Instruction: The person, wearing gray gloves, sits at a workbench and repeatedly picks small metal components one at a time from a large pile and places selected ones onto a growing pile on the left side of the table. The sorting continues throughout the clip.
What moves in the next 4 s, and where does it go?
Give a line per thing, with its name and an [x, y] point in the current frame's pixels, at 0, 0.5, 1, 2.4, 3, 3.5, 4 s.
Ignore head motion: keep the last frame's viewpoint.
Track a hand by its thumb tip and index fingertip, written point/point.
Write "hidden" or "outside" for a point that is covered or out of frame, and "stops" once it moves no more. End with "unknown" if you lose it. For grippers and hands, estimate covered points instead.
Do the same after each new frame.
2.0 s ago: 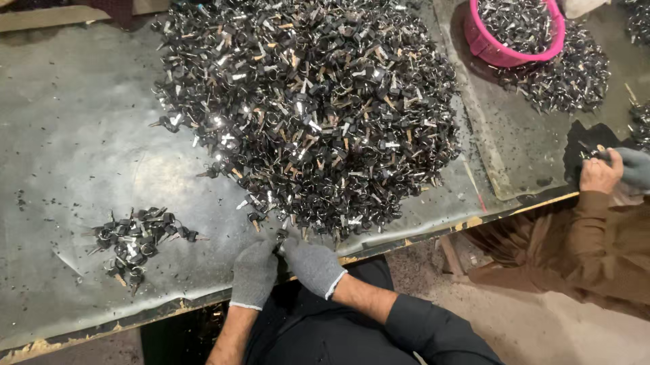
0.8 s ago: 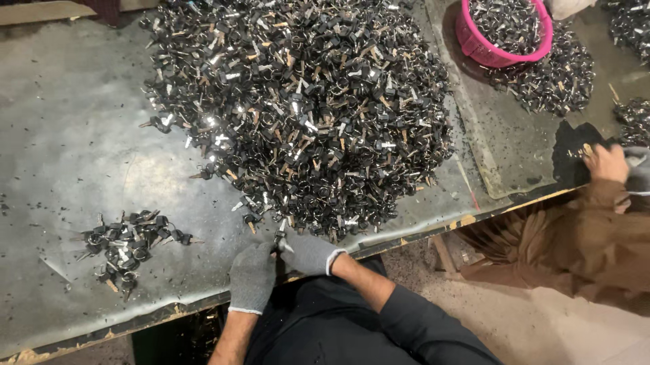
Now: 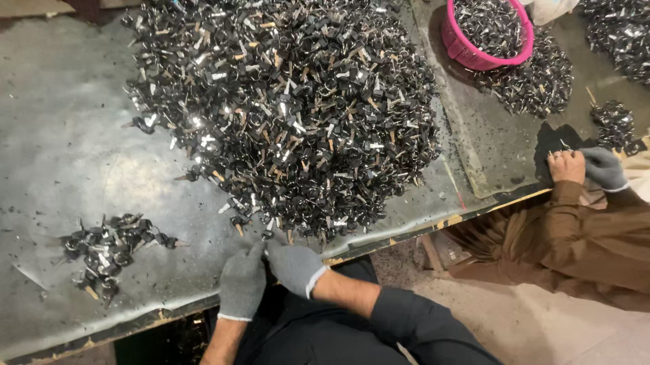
black-headed keys on a ring: [266, 241] [268, 250] [265, 247] [263, 250] [252, 242] [251, 250] [247, 260]
left hand: [257, 258]/[262, 242] [263, 262]/[258, 263] [261, 257]/[256, 261] [258, 252]/[251, 239] [241, 254]/[245, 231] [242, 262]/[242, 240] [238, 267]/[239, 247]
right hand: [276, 259]/[276, 244] [282, 266]/[283, 257] [273, 259]/[279, 243] [278, 271]/[273, 258] [265, 250]/[270, 241] [264, 261]/[260, 237] [265, 264]/[266, 259]

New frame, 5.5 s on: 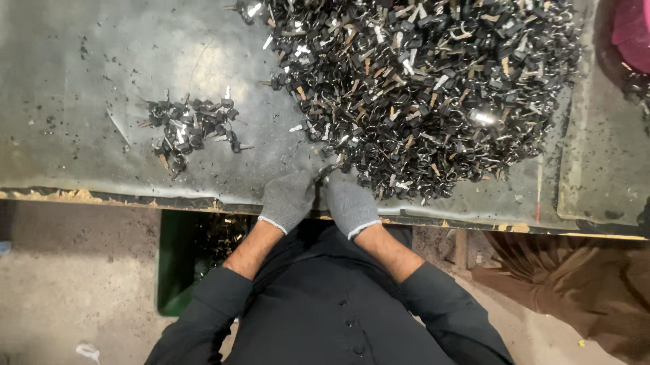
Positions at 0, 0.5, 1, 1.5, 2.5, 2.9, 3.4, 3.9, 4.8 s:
left hand: [313, 185]/[308, 183] [311, 186]/[322, 175] [319, 179]/[321, 165] [318, 170]/[324, 155] [319, 185]/[315, 171] [318, 180]/[321, 174] [326, 179]/[328, 168] [324, 180]/[324, 174] [316, 186]/[320, 172]
right hand: [330, 190]/[338, 183] [329, 201]/[332, 193] [336, 195]/[337, 178] [333, 178]/[342, 176] [332, 194]/[332, 185] [338, 183]/[338, 168] [336, 183]/[336, 167] [330, 188]/[330, 169] [327, 192]/[328, 177]

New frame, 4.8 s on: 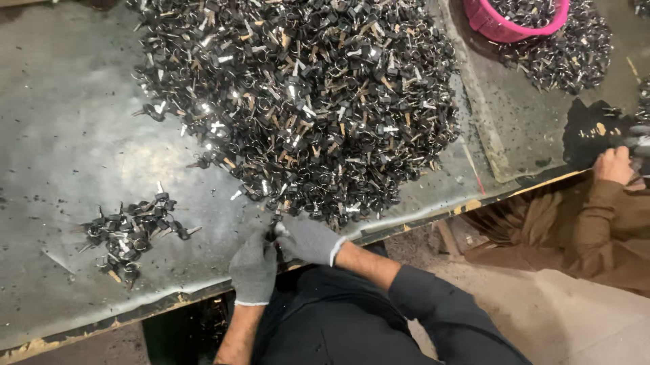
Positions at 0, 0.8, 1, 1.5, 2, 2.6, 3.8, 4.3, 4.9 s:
black-headed keys on a ring: [273, 230] [278, 229] [280, 231] [175, 229] stops
black-headed keys on a ring: hidden hidden hidden [275, 211] [281, 228] [279, 230] [273, 223] stops
left hand: [270, 243]/[269, 228] [267, 240]/[263, 239] [267, 239]/[263, 239] [272, 213]/[270, 203] [273, 226]/[274, 213] [276, 237]/[266, 223] [272, 235]/[270, 228] [268, 235]/[266, 230] [268, 236]/[264, 229]
right hand: [285, 243]/[281, 228] [284, 232]/[287, 219] [280, 237]/[286, 221] [287, 245]/[282, 214] [294, 250]/[290, 219] [288, 248]/[285, 217] [283, 233]/[282, 222] [281, 235]/[276, 214] [275, 235]/[275, 225]

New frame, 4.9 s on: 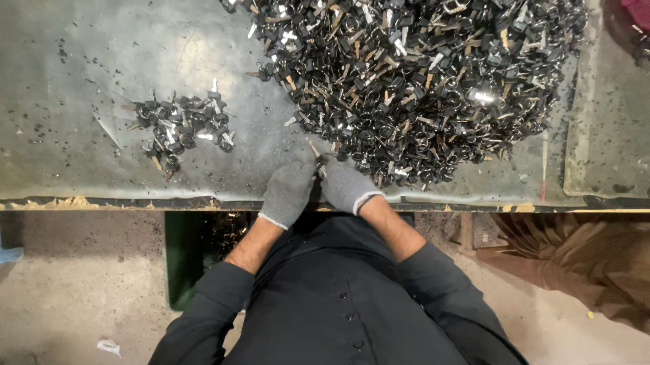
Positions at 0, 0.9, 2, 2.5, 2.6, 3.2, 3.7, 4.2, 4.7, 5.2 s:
black-headed keys on a ring: [319, 160] [318, 161] [316, 164] [317, 168] [317, 167] [318, 169] [316, 174] [320, 161] [314, 166] [328, 173]
left hand: [314, 176]/[313, 167] [310, 178]/[311, 168] [310, 179]/[309, 176] [310, 179]/[307, 181] [310, 179]/[307, 180] [310, 180]/[305, 181] [310, 182]/[308, 173] [308, 179]/[303, 177] [324, 197]/[304, 198] [322, 167]/[322, 153]
right hand: [320, 177]/[322, 167] [325, 182]/[331, 161] [326, 184]/[332, 161] [322, 189]/[328, 180] [320, 181]/[325, 166] [326, 183]/[331, 173] [324, 189]/[325, 166] [314, 172]/[327, 151] [335, 180]/[347, 167] [332, 188]/[342, 171]

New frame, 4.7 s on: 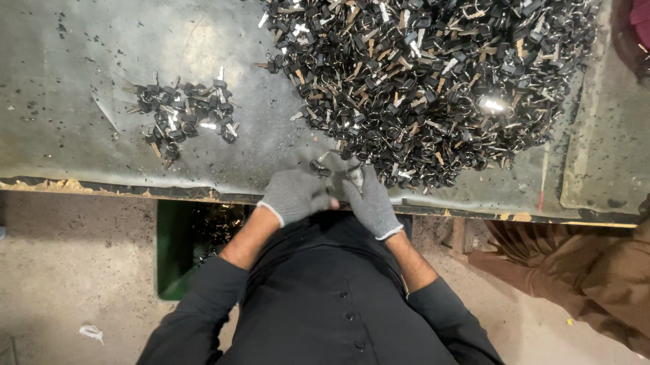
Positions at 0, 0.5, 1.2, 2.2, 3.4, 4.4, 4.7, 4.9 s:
black-headed keys on a ring: [322, 166] [336, 174] [327, 172] [331, 172] [328, 172] [244, 121] stops
black-headed keys on a ring: hidden hidden hidden hidden hidden [346, 177] [344, 178] [335, 166]
left hand: [330, 200]/[309, 199] [332, 169]/[333, 154] [319, 170]/[319, 160] [315, 177]/[328, 163] [323, 179]/[314, 181] [337, 183]/[347, 171] [343, 184]/[345, 173] [327, 175]/[328, 159]
right hand: [344, 183]/[356, 170] [339, 191]/[350, 173] [336, 180]/[344, 174] [332, 188]/[337, 181] [336, 184]/[341, 162] [341, 204]/[345, 193] [342, 200]/[341, 193] [341, 183]/[350, 162]

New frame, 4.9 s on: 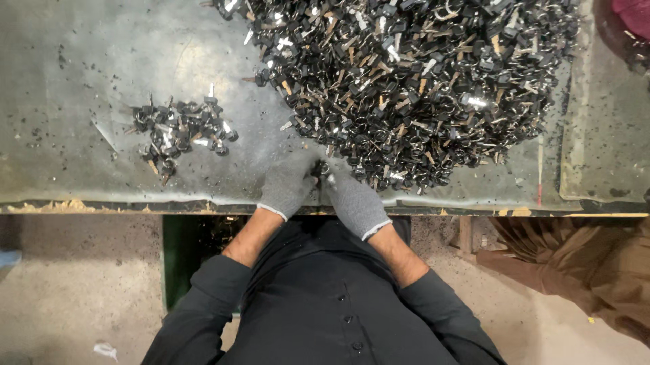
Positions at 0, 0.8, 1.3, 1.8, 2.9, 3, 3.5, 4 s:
left hand: [313, 180]/[313, 164] [312, 174]/[314, 164] [312, 178]/[315, 160] [313, 177]/[315, 167] [305, 178]/[315, 165] [304, 179]/[310, 165] [308, 182]/[303, 184] [307, 183]/[306, 181]
right hand: [328, 187]/[336, 165] [334, 183]/[336, 174] [329, 187]/[336, 182] [329, 182]/[338, 172] [323, 182]/[327, 174] [315, 184]/[320, 178] [330, 189]/[330, 179] [323, 187]/[333, 172]

